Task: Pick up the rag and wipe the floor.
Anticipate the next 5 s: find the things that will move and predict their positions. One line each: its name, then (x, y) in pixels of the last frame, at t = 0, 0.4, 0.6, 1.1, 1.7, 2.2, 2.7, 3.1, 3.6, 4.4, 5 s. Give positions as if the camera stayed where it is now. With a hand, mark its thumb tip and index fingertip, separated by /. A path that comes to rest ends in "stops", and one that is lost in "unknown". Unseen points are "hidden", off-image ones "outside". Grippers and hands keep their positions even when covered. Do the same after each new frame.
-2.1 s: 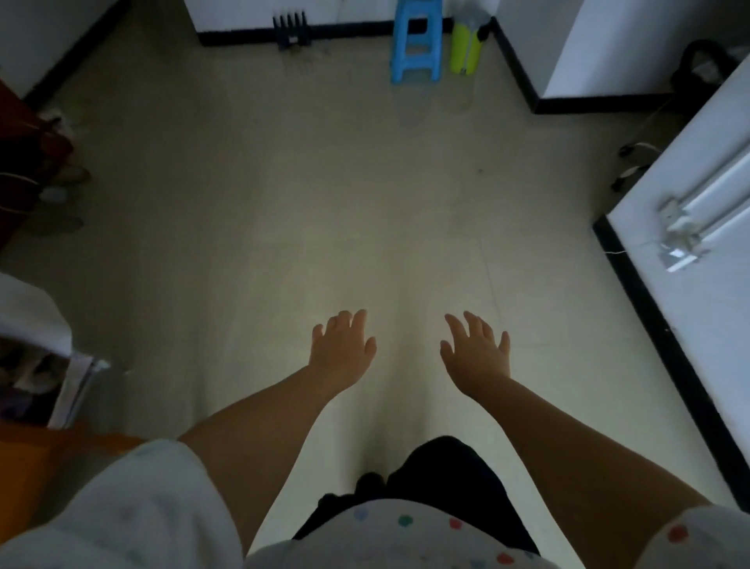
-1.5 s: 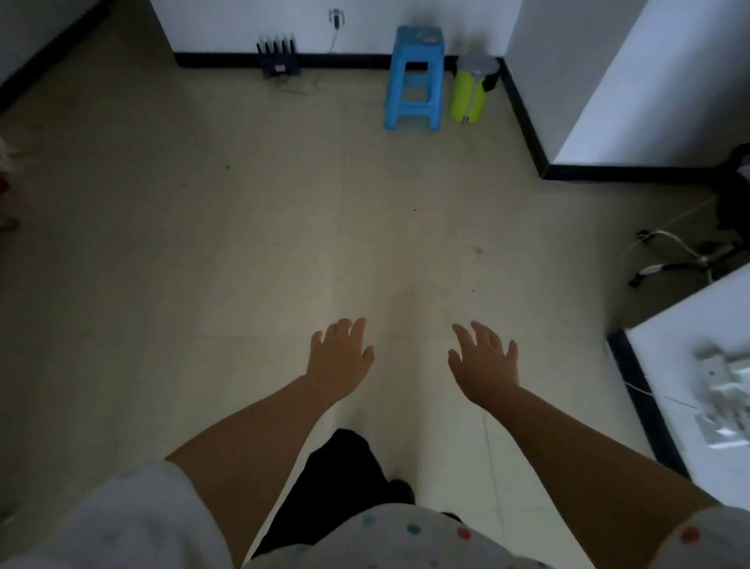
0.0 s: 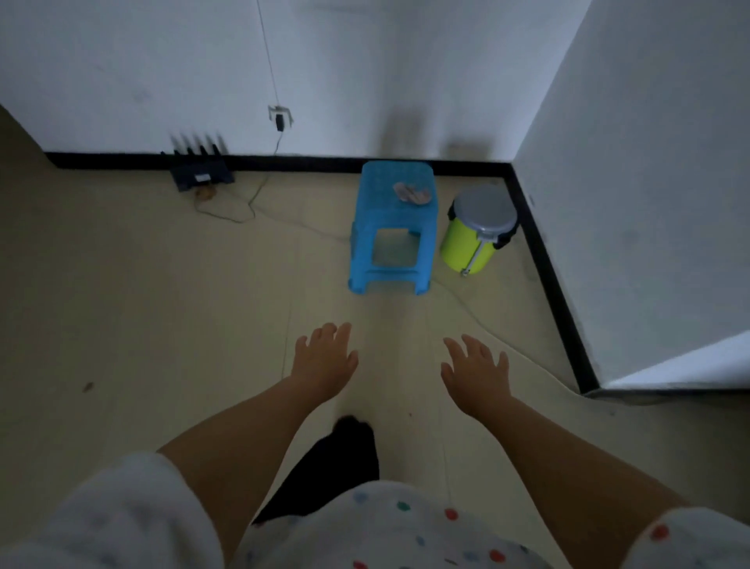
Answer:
small pale purple rag: (411, 194) (411, 194) (411, 194) (411, 194) (408, 185) (350, 171) (313, 384) outside hidden hidden hidden
left hand: (356, 348)/(347, 320) (374, 228)/(367, 216) (384, 204)/(374, 197) (394, 209)/(387, 196) (382, 211)/(380, 201) (334, 226)/(316, 228) (404, 471)/(376, 508) outside unknown
right hand: (446, 362)/(448, 337) (440, 236)/(443, 225) (439, 204)/(438, 197) (411, 199)/(405, 191) (408, 184)/(407, 187) (345, 174)/(346, 178) (316, 386)/(308, 392) outside unknown

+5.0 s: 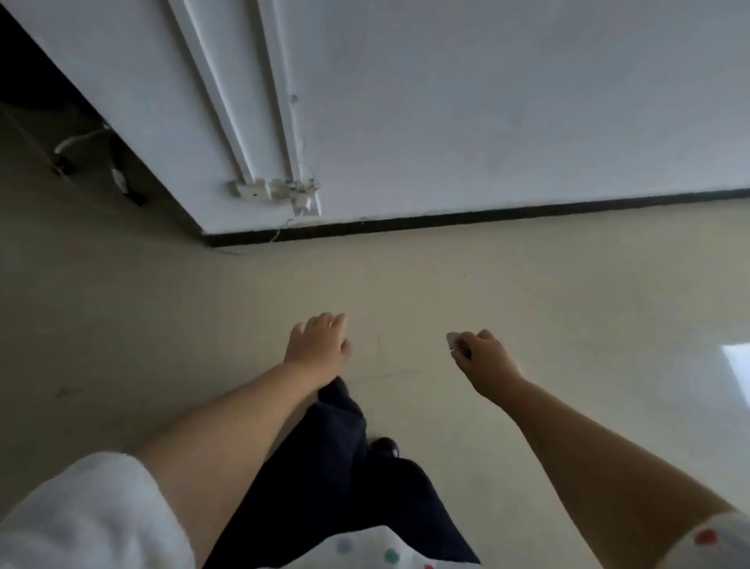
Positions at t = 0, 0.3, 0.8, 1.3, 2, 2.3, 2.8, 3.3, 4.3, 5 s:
small pale purple rag: (457, 344) (417, 300) (373, 302) (361, 316) (350, 285) (347, 286) (355, 324) (444, 293) (371, 285) (369, 267)
left hand: (345, 335)/(341, 310) (324, 314)/(318, 298) (340, 320)/(334, 311) (342, 321)/(333, 310) (340, 320)/(327, 307) (338, 315)/(326, 305) (339, 310)/(331, 302) (347, 312)/(339, 300) (356, 307)/(347, 297) (357, 306)/(348, 295)
right hand: (456, 348)/(456, 345) (419, 307)/(419, 304) (374, 303)/(374, 301) (363, 338)/(354, 324) (353, 300)/(346, 291) (351, 296)/(344, 290) (359, 339)/(350, 329) (432, 298)/(442, 292) (374, 296)/(370, 287) (369, 277)/(367, 267)

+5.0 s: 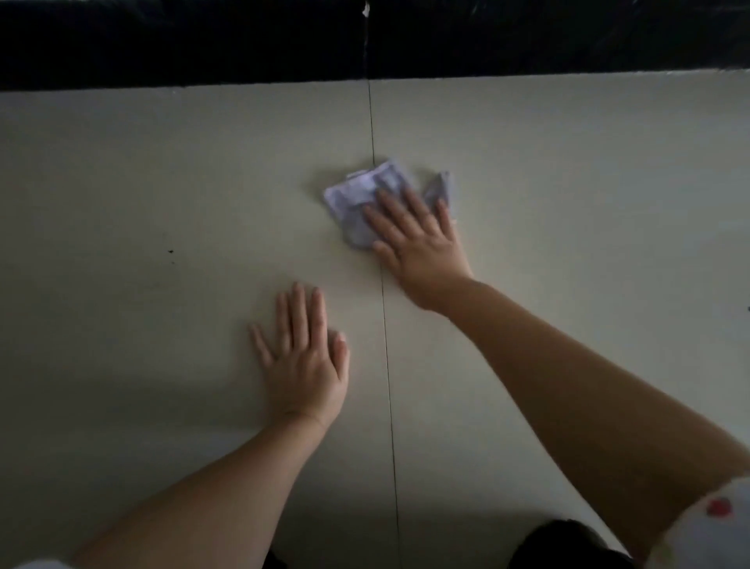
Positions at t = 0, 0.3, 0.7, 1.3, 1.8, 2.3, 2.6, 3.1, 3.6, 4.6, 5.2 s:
small pale purple rag: (382, 203) (661, 216) (332, 158) (330, 149) (659, 157) (467, 278) (684, 318) (653, 359) (446, 419) hidden (658, 385)
left hand: (332, 334)/(308, 292) (335, 333)/(311, 291) (335, 333)/(311, 291) (334, 335)/(311, 293) (335, 335)/(312, 291) (332, 333)/(311, 292) (351, 329)/(333, 288) (439, 318)/(419, 267) (444, 307)/(424, 260) (561, 331)/(525, 281) (586, 329)/(547, 291)
right hand: (381, 240)/(376, 203) (605, 220)/(636, 211) (331, 194)/(319, 156) (306, 192)/(308, 151) (614, 174)/(641, 155) (459, 322)/(452, 277) (628, 321)/(660, 306) (604, 373)/(640, 350) (389, 439)/(432, 403) unknown

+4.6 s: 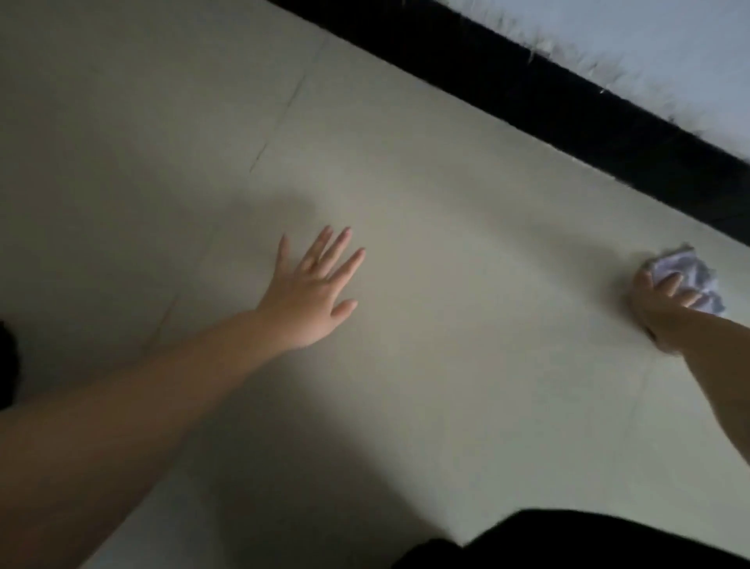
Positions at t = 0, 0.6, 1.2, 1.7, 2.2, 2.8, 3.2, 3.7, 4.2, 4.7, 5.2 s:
small pale purple rag: hidden (426, 403) (439, 334) (734, 430) (504, 231) (465, 196) (527, 389) (434, 346) (492, 236) outside (602, 226)
left hand: (358, 299)/(359, 249) (393, 322)/(380, 274) (378, 323)/(372, 278) (388, 324)/(372, 275) (384, 325)/(350, 272) (362, 304)/(334, 259) (357, 296)/(336, 252) (386, 310)/(365, 269) (428, 339)/(397, 271) (433, 337)/(379, 285) (424, 340)/(385, 270)

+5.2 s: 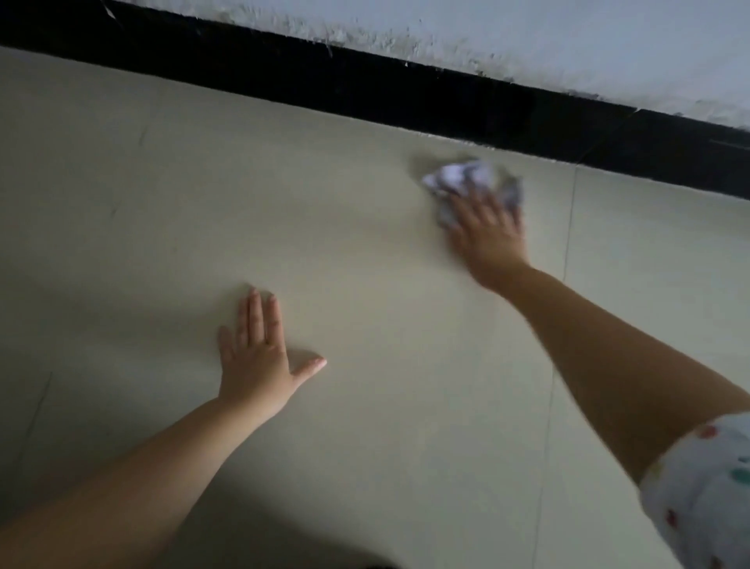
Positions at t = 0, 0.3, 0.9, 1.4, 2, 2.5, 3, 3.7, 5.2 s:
small pale purple rag: (472, 192) (692, 266) (701, 367) (581, 439) (426, 475) (610, 444) (557, 465) (698, 453) outside
left hand: (324, 353)/(267, 292) (316, 350)/(271, 290) (452, 327)/(460, 268) (449, 392)/(467, 297) (451, 391)/(470, 299) (452, 395)/(471, 301) (449, 387)/(468, 297) (556, 421)/(518, 345) (603, 414)/(525, 334)
right hand: (450, 223)/(450, 191) (630, 254)/(657, 246) (654, 372)/(676, 349) (538, 466)/(548, 426) (410, 540)/(407, 488) (545, 453)/(569, 417) (528, 507)/(529, 460) (678, 494)/(664, 445) (732, 296)/(731, 261)

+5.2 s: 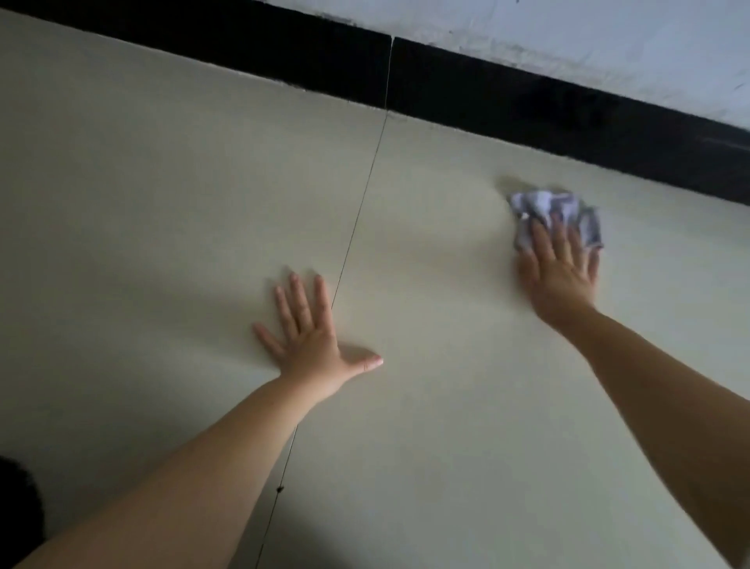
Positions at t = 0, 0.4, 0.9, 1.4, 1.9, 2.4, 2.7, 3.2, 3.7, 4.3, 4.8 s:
small pale purple rag: (554, 221) (327, 189) (696, 273) (448, 233) (372, 316) (627, 414) (335, 392) (719, 522) (674, 498) (479, 440) (631, 450)
left hand: (385, 359)/(313, 274) (385, 358)/(314, 274) (385, 355)/(314, 273) (319, 350)/(281, 287) (288, 327)/(274, 294) (294, 365)/(277, 320) (279, 379)/(264, 338) (419, 428)/(408, 375) (411, 431)/(403, 379) (433, 405)/(413, 353) (504, 361)/(522, 316)
right hand: (525, 247)/(533, 214) (307, 221)/(304, 186) (643, 276)/(678, 268) (432, 265)/(425, 229) (339, 356)/(347, 317) (563, 404)/(588, 381) (308, 444)/(309, 412) (653, 490)/(680, 479) (640, 519)/(652, 472) (456, 500)/(459, 449) (571, 467)/(585, 434)

